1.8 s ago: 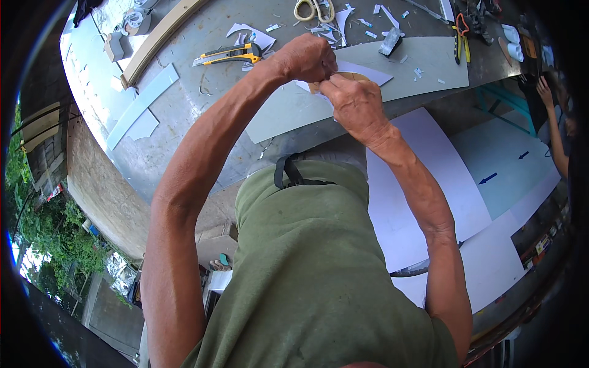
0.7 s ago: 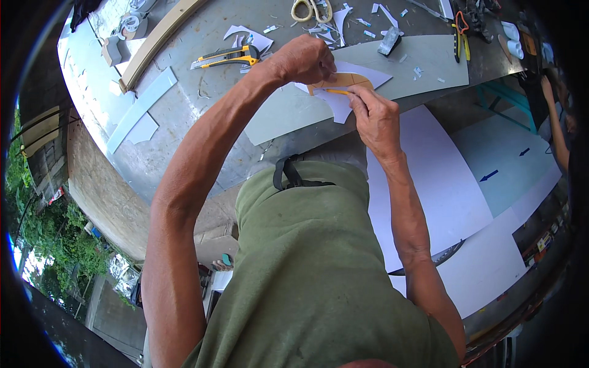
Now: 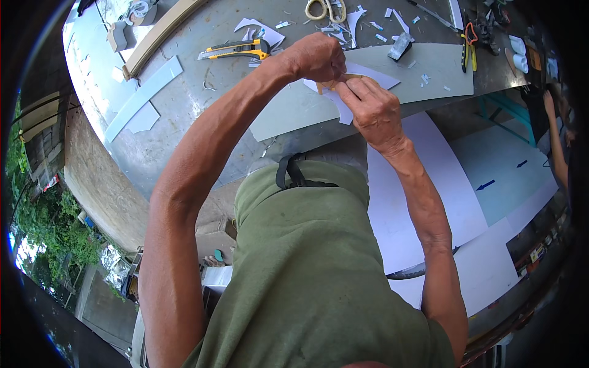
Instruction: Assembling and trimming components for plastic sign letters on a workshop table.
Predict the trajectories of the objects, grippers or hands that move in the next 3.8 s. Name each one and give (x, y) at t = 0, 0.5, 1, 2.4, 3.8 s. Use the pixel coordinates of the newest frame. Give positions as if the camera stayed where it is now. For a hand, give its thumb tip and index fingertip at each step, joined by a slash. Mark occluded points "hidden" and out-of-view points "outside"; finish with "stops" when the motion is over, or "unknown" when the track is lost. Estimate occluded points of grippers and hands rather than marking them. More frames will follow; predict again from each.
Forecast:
tan and white letter J: (333, 84) (326, 86) (325, 86) (346, 76) (346, 77)
right hand: (348, 97)/(344, 87) (342, 97)/(336, 87) (340, 96)/(337, 89) (339, 117)/(340, 110) (338, 118)/(340, 115)

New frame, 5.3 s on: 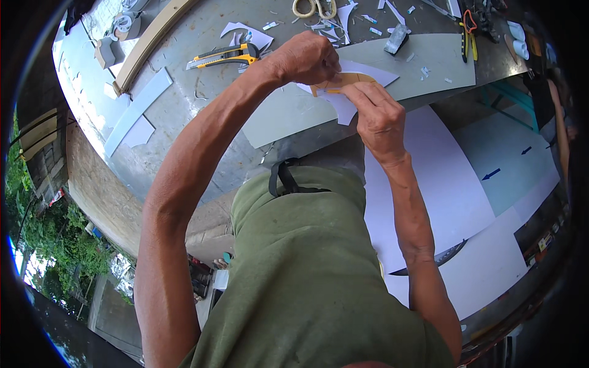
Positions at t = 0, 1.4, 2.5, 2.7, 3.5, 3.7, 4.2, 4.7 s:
tan and white letter J: (339, 81) (230, 129) (248, 137) stops
orange pencil: (335, 92) (450, 88) (421, 17) (403, 13) stops
irregular white plastic sheet: (343, 98) (343, 98) (339, 84) (335, 83) (333, 80) (332, 80) (340, 83) (342, 85)
left hand: (332, 73)/(336, 67) (281, 128)/(271, 107) (337, 112)/(304, 95) (325, 115)/(303, 106) (330, 111)/(310, 104) (329, 111)/(311, 105) (330, 113)/(315, 109) (331, 116)/(316, 112)
right hand: (356, 97)/(349, 89) (453, 95)/(443, 77) (425, 26)/(414, 19) (426, 17)/(418, 8) (389, 79)/(375, 72) (388, 78)/(374, 72) (388, 82)/(379, 82) (388, 82)/(381, 84)

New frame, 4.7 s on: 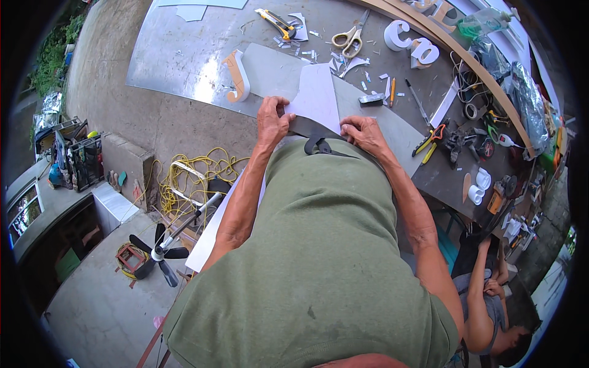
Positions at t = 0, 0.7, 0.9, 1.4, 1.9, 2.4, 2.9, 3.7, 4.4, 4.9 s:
tan and white letter J: (237, 76) (237, 76) (237, 76) (237, 76) (236, 70) (239, 69) (245, 21) (337, 14) (331, 20) (331, 20)
yellow and black utility knife: (277, 23) (277, 23) (277, 23) (277, 23) (277, 23) (278, 20) (289, 19) (394, 130) (392, 124) (389, 122)
left hand: (291, 116)/(285, 104) (275, 85)/(273, 73) (285, 76)/(285, 65) (296, 74)/(293, 61) (257, 83)/(223, 68) (248, 88)/(233, 73) (251, 41)/(239, 26) (322, 38)/(322, 13) outside outside
right hand: (345, 126)/(341, 126) (408, 123)/(406, 119) (427, 126)/(426, 120) (404, 101)/(403, 97) (346, 84)/(347, 76) (288, 47)/(285, 33) (299, 36)/(309, 37) (387, 141)/(402, 148) (381, 137)/(400, 139) (328, 120)/(358, 113)

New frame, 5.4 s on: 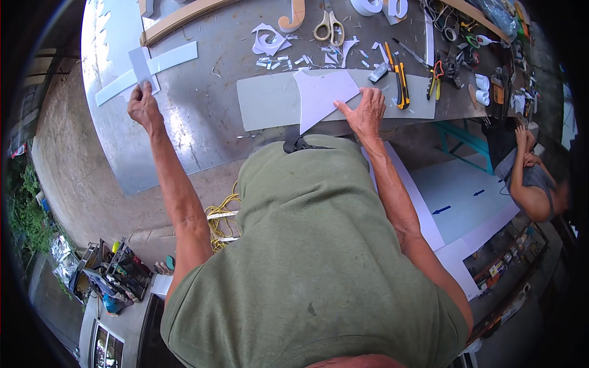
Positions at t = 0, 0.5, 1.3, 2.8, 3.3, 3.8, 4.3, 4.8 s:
irregular white plastic sheet: (323, 94) (319, 100) (301, 99) stops
short white rectangular strip: (141, 68) (291, 101) (329, 102) (334, 101) stops
left hand: (148, 81)/(146, 78) (300, 115)/(297, 113) (324, 107)/(308, 80) (329, 111)/(309, 82) stops
right hand: (338, 104)/(362, 91) (325, 118)/(323, 115) (338, 119)/(339, 102) unknown

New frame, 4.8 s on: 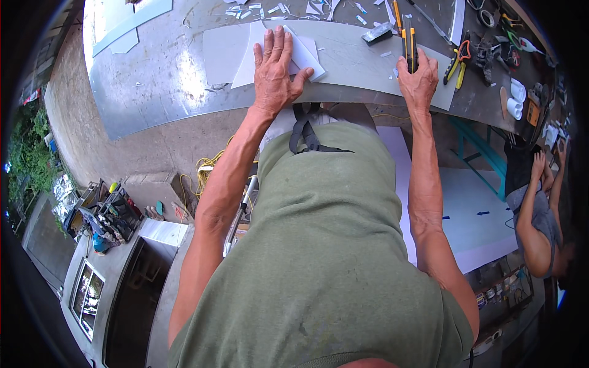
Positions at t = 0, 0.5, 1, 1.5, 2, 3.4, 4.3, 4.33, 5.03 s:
irregular white plastic sheet: (281, 55) (281, 55) (281, 55) (281, 55) (281, 55) (281, 55) (281, 55) (281, 55) (267, 56)
yellow and black utility knife: (410, 48) (331, 55) (316, 52) (313, 53) (324, 67) (313, 49) (332, 77) (332, 77) (367, 58)
short white rectangular strip: (305, 57) (309, 60) (310, 60) (309, 58) (310, 60) (311, 59) (311, 57) (310, 57) (287, 63)
right hand: (402, 59)/(417, 51) (338, 71)/(344, 51) (325, 68)/(330, 51) (327, 73)/(327, 52) (342, 96)/(338, 68) (324, 70)/(328, 47) (348, 103)/(345, 77) (348, 104)/(345, 78) (363, 73)/(369, 56)

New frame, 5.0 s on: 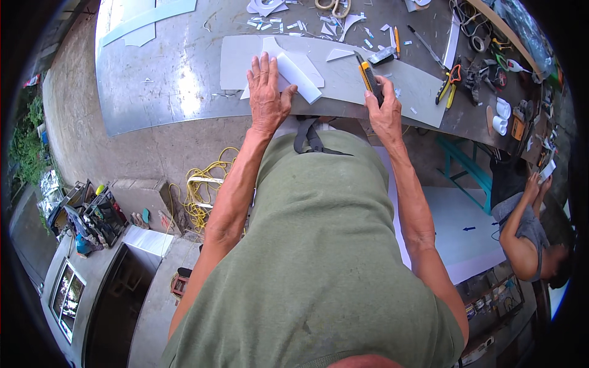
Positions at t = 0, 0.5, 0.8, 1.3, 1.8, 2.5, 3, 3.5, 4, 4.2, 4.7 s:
irregular white plastic sheet: (281, 68) (275, 69) (281, 72) (300, 72) (303, 69) (317, 65) (312, 68) (317, 71) (315, 82) stops
yellow and black utility knife: (370, 78) (356, 48) (332, 76) (349, 66) (391, 69) (386, 70) (368, 71) (344, 65) (325, 62) (328, 67) (329, 70)
short white rectangular strip: (298, 77) (298, 77) (302, 73) (333, 51) (379, 51) (374, 51) (354, 54) (324, 47) (307, 45) (310, 49) (312, 51)
left hand: (293, 87)/(271, 58) (268, 92)/(249, 69) (275, 94)/(255, 72) (290, 104)/(280, 89) (295, 110)/(289, 110) (312, 95)/(303, 54) (319, 102)/(295, 72) (314, 75)/(301, 49) (310, 90)/(304, 64) (311, 99)/(305, 73) (309, 92)/(303, 65)
right hand: (365, 91)/(371, 76) (357, 57)/(363, 48) (330, 86)/(341, 75) (341, 79)/(353, 65) (375, 74)/(384, 72) (370, 75)/(380, 73) (353, 81)/(367, 73) (335, 78)/(349, 63) (321, 75)/(332, 58) (324, 80)/(334, 63) (324, 82)/(335, 65)

